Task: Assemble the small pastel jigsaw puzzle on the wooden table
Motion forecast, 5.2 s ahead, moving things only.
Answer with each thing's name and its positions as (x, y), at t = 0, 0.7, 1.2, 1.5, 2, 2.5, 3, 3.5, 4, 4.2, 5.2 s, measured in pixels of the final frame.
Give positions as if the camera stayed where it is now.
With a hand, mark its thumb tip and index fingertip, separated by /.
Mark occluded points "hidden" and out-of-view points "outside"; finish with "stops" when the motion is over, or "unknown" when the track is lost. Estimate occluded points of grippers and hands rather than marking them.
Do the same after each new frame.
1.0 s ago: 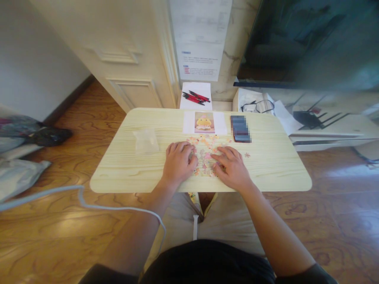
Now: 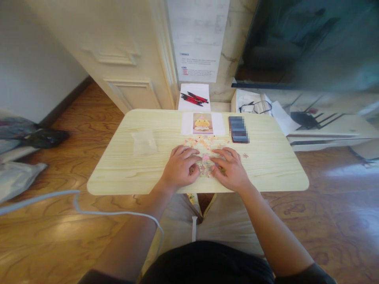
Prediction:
left hand: (197, 166)/(203, 162) (198, 170)/(207, 162) (199, 171)/(208, 162) (199, 170)/(208, 161) (199, 170)/(207, 160) (199, 170)/(207, 160) (199, 169)/(205, 161) (199, 170)/(207, 161) (199, 170)/(207, 161) (199, 169)/(206, 159) (193, 160)/(199, 159)
right hand: (214, 168)/(209, 161) (229, 159)/(222, 155) (229, 159)/(223, 156) (231, 159)/(224, 155) (232, 161)/(224, 152) (226, 161)/(218, 156) (218, 164)/(212, 155) (222, 162)/(214, 154) (219, 163)/(212, 155) (220, 162)/(213, 154) (221, 163)/(213, 158)

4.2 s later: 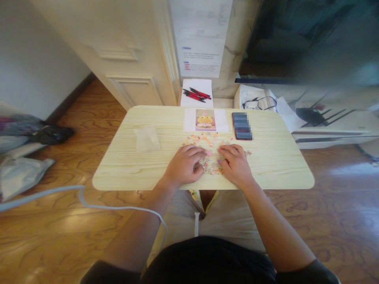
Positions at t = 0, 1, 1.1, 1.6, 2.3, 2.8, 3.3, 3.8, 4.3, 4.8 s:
left hand: (201, 166)/(209, 156) (196, 157)/(202, 156) (196, 158)/(203, 157) (198, 160)/(204, 158) (197, 159)/(204, 155) (161, 141)/(182, 137) (197, 150)/(199, 142) (201, 146)/(201, 142) (202, 148)/(206, 147) (197, 159)/(207, 149)
right hand: (223, 159)/(216, 151) (224, 160)/(216, 155) (222, 162)/(214, 157) (221, 162)/(214, 156) (223, 161)/(215, 155) (237, 155)/(229, 148) (234, 156)/(226, 150) (234, 156)/(226, 150) (233, 156)/(225, 150) (217, 167)/(208, 153)

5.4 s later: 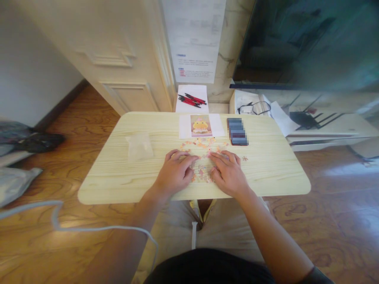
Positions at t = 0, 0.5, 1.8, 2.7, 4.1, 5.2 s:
left hand: (189, 168)/(198, 158) (192, 169)/(197, 163) (188, 166)/(194, 156) (177, 158)/(188, 158) (196, 169)/(200, 165) (197, 173)/(201, 164)
right hand: (214, 169)/(209, 157) (217, 168)/(210, 157) (235, 160)/(227, 153) (224, 178)/(213, 173) (215, 189)/(206, 181) (225, 177)/(230, 163)

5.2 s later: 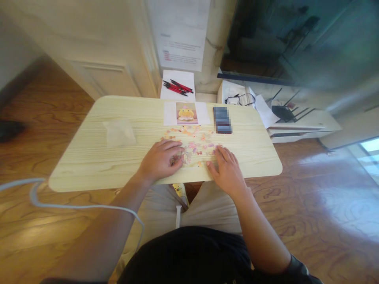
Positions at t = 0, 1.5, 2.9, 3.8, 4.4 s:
left hand: (182, 159)/(186, 152) (137, 137)/(157, 132) (142, 133)/(157, 131) (145, 134)/(159, 133) (146, 133)/(160, 134)
right hand: (209, 163)/(213, 150) (202, 147)/(197, 139) (203, 150)/(195, 142) (196, 155)/(190, 150) (196, 154)/(191, 150)

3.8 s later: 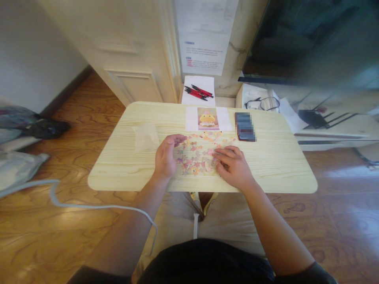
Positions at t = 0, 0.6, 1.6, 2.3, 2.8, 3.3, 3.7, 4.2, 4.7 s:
small pastel jigsaw piece: hidden hidden hidden hidden hidden (220, 143) (212, 146) (205, 149) (203, 149)
left hand: (171, 139)/(183, 139) (173, 139)/(184, 139) (194, 154)/(202, 149) (195, 155)/(201, 148) (194, 154)/(201, 148) (192, 154)/(200, 148) (196, 157)/(205, 151) stops
right hand: (218, 162)/(212, 156) (219, 162)/(213, 157) (220, 161)/(214, 156) (217, 164)/(212, 155) (224, 151)/(219, 147) (221, 147)/(220, 145) (217, 148)/(213, 146) (209, 152)/(208, 153) (205, 153)/(204, 150)

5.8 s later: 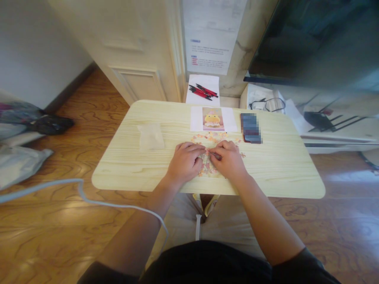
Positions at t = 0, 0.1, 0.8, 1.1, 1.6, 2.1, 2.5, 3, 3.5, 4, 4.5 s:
left hand: (199, 158)/(208, 153) (198, 158)/(208, 154) (200, 158)/(209, 154) (199, 158)/(208, 155) (198, 157)/(208, 154) (197, 157)/(206, 150) (198, 157)/(206, 152) (186, 142)/(195, 143) (176, 139)/(193, 142) (171, 138)/(190, 138) (184, 143)/(195, 142)
right hand: (211, 155)/(208, 152) (211, 155)/(209, 153) (213, 155)/(209, 152) (214, 154)/(212, 153) (209, 154)/(210, 152) (210, 155)/(211, 152) (214, 157)/(210, 156) (212, 162)/(204, 162) (202, 179)/(192, 176) (189, 190)/(186, 171) (191, 188)/(187, 169)

